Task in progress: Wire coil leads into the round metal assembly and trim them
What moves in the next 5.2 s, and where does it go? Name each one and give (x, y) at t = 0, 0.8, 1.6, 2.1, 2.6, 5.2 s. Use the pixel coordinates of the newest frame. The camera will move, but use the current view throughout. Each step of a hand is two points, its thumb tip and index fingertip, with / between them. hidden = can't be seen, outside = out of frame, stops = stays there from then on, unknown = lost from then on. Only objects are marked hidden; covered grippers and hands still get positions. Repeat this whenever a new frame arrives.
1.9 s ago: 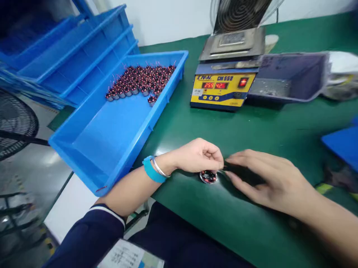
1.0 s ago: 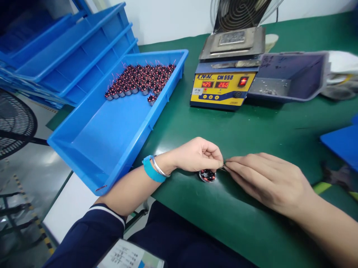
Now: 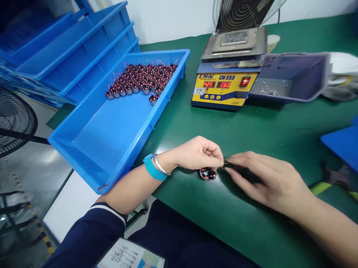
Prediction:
round metal stator with copper coils: (208, 173) (208, 174) (220, 162) (222, 161) (224, 161) hidden
left hand: (221, 166)/(220, 166) (220, 167)/(220, 168) (227, 153)/(219, 149) (218, 147)/(212, 146) (227, 145)/(218, 143) (233, 179)/(222, 165)
right hand: (228, 170)/(228, 163) (235, 162)/(234, 165) (212, 167)/(218, 156) (213, 166)/(220, 155) (215, 165)/(223, 156) (239, 1)/(264, 8)

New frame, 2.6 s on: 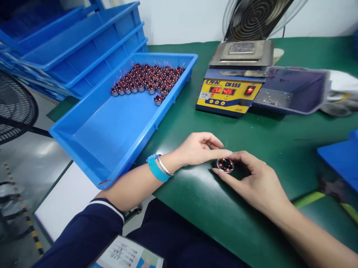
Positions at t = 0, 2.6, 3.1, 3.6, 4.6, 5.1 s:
round metal stator with copper coils: (225, 165) hidden outside outside hidden hidden
left hand: (230, 150)/(220, 147) (233, 183)/(222, 169) (233, 183)/(228, 165) (228, 178)/(226, 163) (225, 141)/(219, 132) (246, 169)/(243, 158)
right hand: (216, 169)/(224, 160) (251, 13)/(274, 22) outside/(293, 5) outside (281, 201)/(293, 195) outside

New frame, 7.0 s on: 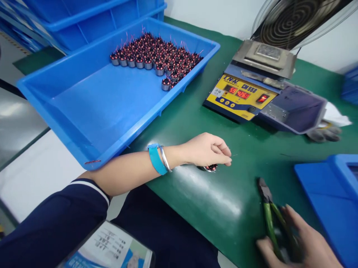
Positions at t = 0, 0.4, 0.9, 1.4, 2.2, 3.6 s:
green-handled wire cutters: (271, 212) (268, 183) (251, 177) stops
left hand: (230, 161)/(228, 157) (229, 154)/(228, 153) (228, 157)/(229, 157) (228, 157)/(229, 158) (230, 156)/(232, 163) (226, 158)/(231, 163)
right hand: (262, 229)/(281, 201) (260, 189)/(250, 174) (249, 184)/(236, 167) (244, 182)/(234, 173) (243, 179)/(234, 160) (244, 180)/(243, 164)

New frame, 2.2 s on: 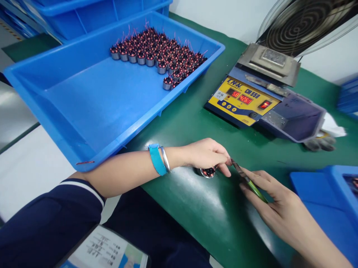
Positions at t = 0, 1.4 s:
right hand: (241, 186)/(233, 166) (242, 186)/(241, 170)

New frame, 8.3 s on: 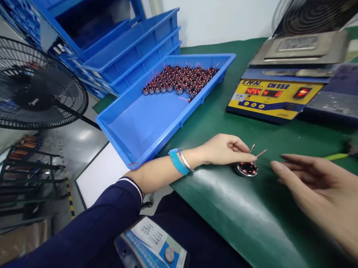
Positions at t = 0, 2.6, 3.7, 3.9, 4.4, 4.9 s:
round metal stator with copper coils: (247, 169) (246, 176) stops
left hand: (258, 162)/(247, 154) (260, 161)/(258, 160) (265, 162)/(262, 164) stops

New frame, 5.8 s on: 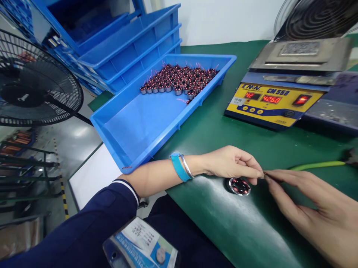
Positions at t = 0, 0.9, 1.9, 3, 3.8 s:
round metal stator with copper coils: (239, 186) (233, 192) (232, 192) (231, 191) (236, 190)
left hand: (263, 175)/(259, 175) (250, 191)/(256, 184) (257, 188)/(253, 184) (253, 190)/(251, 184) (255, 183)/(253, 178)
right hand: (263, 182)/(264, 174) (265, 195)/(266, 182) (258, 187)/(258, 195) (260, 190)/(257, 191) (272, 180)/(277, 179)

